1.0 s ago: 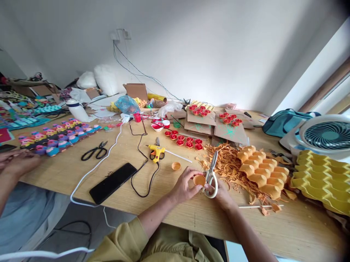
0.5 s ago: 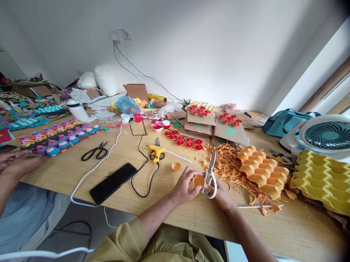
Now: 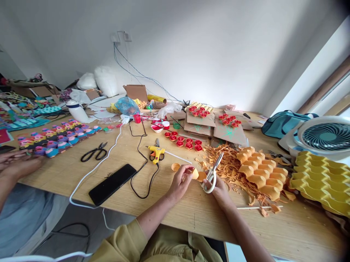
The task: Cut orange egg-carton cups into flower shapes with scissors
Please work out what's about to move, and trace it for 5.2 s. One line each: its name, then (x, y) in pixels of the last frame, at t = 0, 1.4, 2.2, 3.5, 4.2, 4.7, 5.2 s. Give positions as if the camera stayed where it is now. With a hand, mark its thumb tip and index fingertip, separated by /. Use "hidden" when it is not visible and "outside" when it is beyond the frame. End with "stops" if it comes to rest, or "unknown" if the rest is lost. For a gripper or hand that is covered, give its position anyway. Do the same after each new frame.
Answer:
orange egg-carton cup: (202, 176) (201, 174) (199, 176) (198, 176) (194, 175) stops
orange egg-carton cup: (176, 167) (177, 165) (183, 167) (198, 173) (192, 175) (194, 179) (195, 177)
left hand: (192, 173)/(194, 169) (177, 167)/(179, 159) (184, 169)/(185, 161) (200, 183)/(200, 170) (197, 181)/(196, 169) (197, 186)/(200, 174) (201, 183)/(199, 172)

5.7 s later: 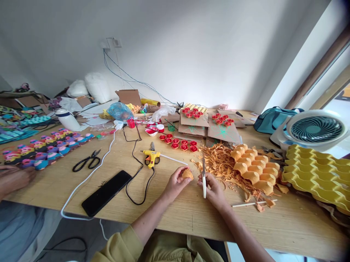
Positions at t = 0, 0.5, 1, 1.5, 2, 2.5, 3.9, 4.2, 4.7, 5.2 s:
white-handled scissors: (204, 177) (199, 182) (196, 183) stops
orange egg-carton cup: (187, 174) (185, 172) (184, 172) stops
orange egg-carton cup: (186, 174) (185, 172) (183, 172) stops
left hand: (192, 178)/(189, 169) (189, 175)/(187, 167) (189, 177)/(186, 166) (189, 178)/(187, 167) (188, 178)/(186, 166) (187, 176)/(186, 166) (188, 176)/(186, 166) (187, 175)/(186, 166) (186, 175)/(183, 163) (186, 176)/(185, 166)
right hand: (198, 183)/(201, 182) (197, 188)/(200, 187) (196, 189)/(200, 189) (196, 190)/(201, 192) stops

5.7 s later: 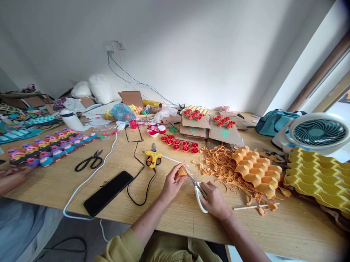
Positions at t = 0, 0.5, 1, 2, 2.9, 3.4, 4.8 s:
white-handled scissors: (196, 186) (196, 185) (196, 186) (204, 183) (201, 184) (200, 184) (212, 172)
orange egg-carton cup: (182, 172) (180, 169) (183, 174) (185, 172) (184, 172) (183, 174) (200, 182)
right hand: (196, 192)/(202, 197) (196, 190)/(201, 194) (195, 191)/(200, 195) (201, 185)/(204, 191) (199, 187)/(201, 191) (199, 189)/(201, 192) (202, 180)/(206, 176)

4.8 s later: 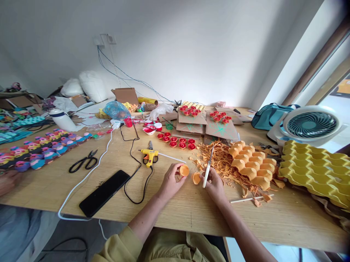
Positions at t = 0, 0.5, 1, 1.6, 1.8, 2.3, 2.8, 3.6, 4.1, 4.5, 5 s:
white-handled scissors: (208, 167) (211, 167) (206, 168) (206, 170) (205, 170) (208, 170) (207, 170) (203, 172) (205, 169) (212, 167) (207, 170)
orange egg-carton cup: (197, 178) (198, 176) (193, 179) (189, 174) (189, 174) (190, 173) (192, 173) (187, 174) (195, 181) (193, 177) (188, 172)
orange egg-carton cup: (184, 171) (174, 167) stops
left hand: (184, 176)/(184, 165) (175, 171)/(176, 161) (196, 187)/(196, 172) (191, 179)/(189, 168) (192, 179)/(190, 169) (193, 178)/(191, 168) (194, 181)/(192, 168) (190, 181)/(187, 169) (198, 189)/(194, 177) (195, 184)/(194, 173) (188, 177)/(190, 167)
right hand: (199, 176)/(203, 172) (204, 175)/(208, 177) (198, 178)/(201, 174) (201, 177)/(201, 176) (202, 177)/(201, 175) (205, 176)/(203, 177) (204, 176)/(202, 175) (199, 179)/(200, 178) (197, 177)/(200, 174) (202, 174)/(206, 172) (201, 176)/(201, 175)

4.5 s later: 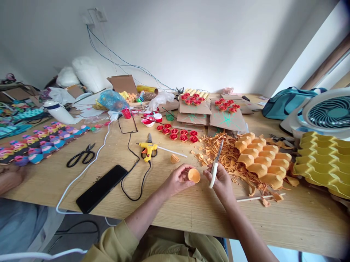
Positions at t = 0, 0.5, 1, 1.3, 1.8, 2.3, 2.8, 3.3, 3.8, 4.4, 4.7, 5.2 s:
white-handled scissors: (216, 164) (209, 167) (203, 172) (201, 175) (197, 179) (197, 179) (199, 173) (205, 169) (212, 168) (209, 167) (207, 168) (201, 176)
orange egg-carton cup: (194, 175) (188, 171) (185, 167) (184, 160) (181, 150) (184, 155) (180, 152) (188, 157) (195, 162) (193, 165) (193, 161) (183, 154)
left hand: (196, 184)/(195, 171) (187, 176)/(191, 164) (184, 172)/(187, 161) (187, 166)/(189, 154) (181, 155)/(179, 147) (183, 160)/(183, 149) (179, 155)/(178, 148) (181, 159)/(183, 154) (187, 163)/(191, 165) (196, 169)/(197, 169) (191, 159)/(192, 162) (179, 151)/(182, 151)
right hand: (204, 171)/(208, 169) (203, 174)/(203, 172) (199, 178)/(198, 181) (197, 181)/(199, 184) (194, 184)/(197, 191) (193, 185)/(197, 192) (199, 180)/(202, 183) (205, 175)/(208, 178) (211, 173)/(215, 178) (209, 173)/(211, 177) (206, 174)/(211, 180) (199, 183)/(201, 188)

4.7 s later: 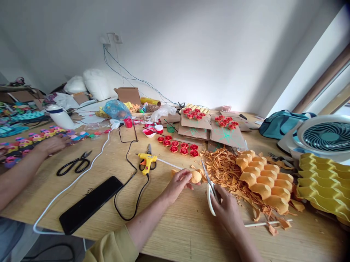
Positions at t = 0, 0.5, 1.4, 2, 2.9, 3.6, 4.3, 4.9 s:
white-handled scissors: (209, 186) (203, 194) (199, 196) (200, 195) (201, 198) stops
orange egg-carton cup: (195, 177) (185, 169) (187, 170) stops
left hand: (193, 174)/(193, 178) (180, 164)/(184, 165) (181, 166)/(186, 171) (188, 174)/(187, 173) (189, 175)/(191, 174) (190, 175)/(191, 175) stops
right hand: (208, 192)/(213, 200) (202, 202)/(203, 208) (198, 205)/(201, 211) (198, 203)/(201, 210) (197, 207)/(199, 212) (197, 204)/(200, 210) (197, 203)/(204, 212) (198, 202)/(206, 212)

